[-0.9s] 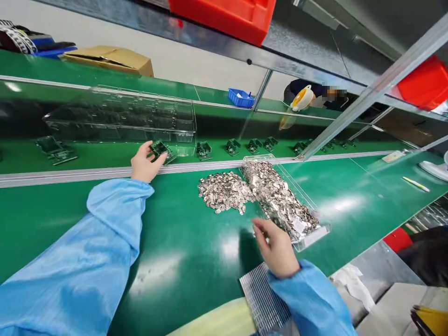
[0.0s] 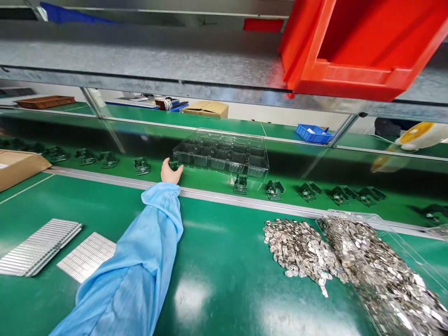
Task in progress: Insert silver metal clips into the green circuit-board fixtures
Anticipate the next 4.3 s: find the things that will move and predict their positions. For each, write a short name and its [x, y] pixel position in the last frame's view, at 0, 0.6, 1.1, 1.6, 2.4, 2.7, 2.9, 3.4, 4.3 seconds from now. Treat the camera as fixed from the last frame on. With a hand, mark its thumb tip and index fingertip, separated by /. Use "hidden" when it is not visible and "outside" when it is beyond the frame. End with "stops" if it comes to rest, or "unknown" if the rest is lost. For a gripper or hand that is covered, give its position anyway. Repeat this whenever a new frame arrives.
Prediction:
green plastic fixture: [174, 165] [230, 288] outside outside outside outside outside outside outside
left hand: [183, 166]/[169, 157] [239, 332]/[228, 259] outside outside outside outside outside outside outside

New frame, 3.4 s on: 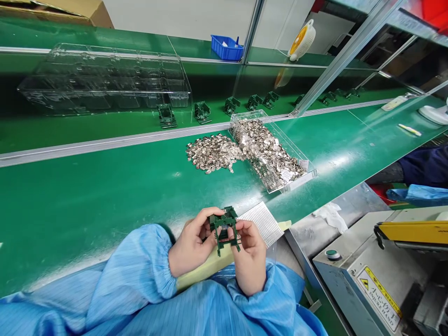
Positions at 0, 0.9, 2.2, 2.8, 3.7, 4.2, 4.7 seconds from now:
green plastic fixture: [225, 230] [230, 243] [260, 226] [258, 219] [266, 230] [323, 295] outside
left hand: [222, 229]/[224, 216] [230, 242]/[230, 228] [253, 230]/[261, 216] [254, 222]/[254, 207] [258, 232]/[264, 220] [310, 295]/[331, 268] outside
right hand: [229, 229]/[232, 230] [234, 244]/[243, 249] [251, 258]/[244, 264] [267, 260]/[264, 261] [266, 229]/[269, 235] outside/[379, 304] unknown

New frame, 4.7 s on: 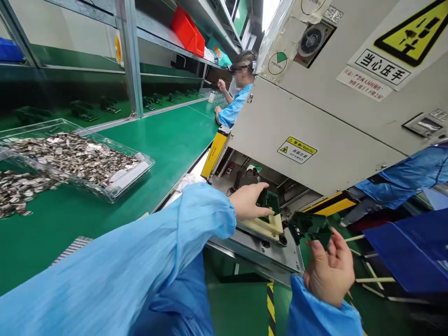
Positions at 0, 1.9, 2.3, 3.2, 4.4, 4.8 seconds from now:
green plastic fixture: [308, 227] hidden hidden outside stops
small silver metal clip: hidden hidden hidden [15, 210] [46, 270] hidden
right hand: [314, 238]/[336, 230] [100, 237]/[107, 232] [26, 205]/[38, 202] outside/[34, 208] [42, 266]/[72, 250] [46, 274]/[68, 261]

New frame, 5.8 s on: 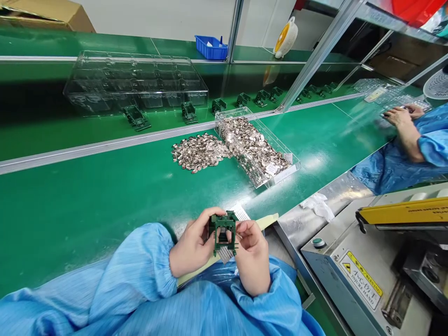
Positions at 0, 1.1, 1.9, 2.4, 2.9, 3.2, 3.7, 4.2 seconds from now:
green plastic fixture: [223, 232] [240, 220] [254, 213] [252, 213] [256, 221] [256, 222] [286, 264] outside
left hand: [222, 228]/[226, 216] [240, 224]/[240, 207] [248, 216]/[253, 200] [248, 217]/[249, 200] [247, 223]/[254, 209] [247, 224]/[255, 211] [276, 263]/[290, 232] outside
right hand: [226, 234]/[239, 235] [258, 252]/[252, 252] [236, 251]/[235, 265] [265, 248]/[260, 244] [258, 222]/[257, 225] [256, 222]/[259, 228] [287, 295]/[312, 251] unknown

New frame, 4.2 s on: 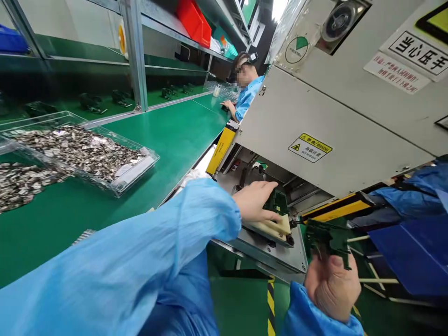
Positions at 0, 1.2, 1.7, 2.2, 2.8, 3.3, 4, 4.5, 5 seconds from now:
green plastic fixture: [329, 238] [179, 233] [34, 204] hidden hidden hidden hidden hidden hidden
green plastic fixture: [277, 203] [266, 206] hidden hidden hidden hidden hidden hidden hidden
green plastic fixture: hidden hidden hidden hidden hidden hidden outside [24, 279] [32, 283]
small silver metal clip: hidden hidden hidden hidden hidden hidden [54, 274] [20, 284] hidden
left hand: [281, 219]/[278, 186] [179, 247]/[196, 220] [30, 235]/[45, 188] unknown

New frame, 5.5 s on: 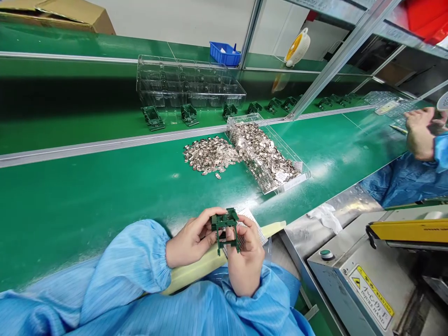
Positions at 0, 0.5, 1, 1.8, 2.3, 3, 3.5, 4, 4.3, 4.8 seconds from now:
green plastic fixture: [225, 231] [223, 231] [221, 234] [235, 248] [256, 218] [264, 220] [262, 219] [263, 222] [265, 226] [266, 229]
left hand: [221, 233]/[226, 214] [220, 231]/[223, 215] [218, 231]/[222, 217] [235, 251]/[240, 231] [259, 227]/[261, 210] [262, 225]/[267, 208] [261, 223]/[265, 206] [260, 224]/[263, 209] [260, 227]/[266, 211] [261, 230]/[268, 216]
right hand: [230, 230]/[227, 232] [227, 231]/[228, 233] [226, 232]/[231, 236] [242, 251]/[250, 261] [270, 259]/[260, 259] [249, 253]/[241, 265] [238, 253]/[239, 267] [277, 238]/[277, 234] [267, 228]/[266, 228] [273, 230]/[278, 231]

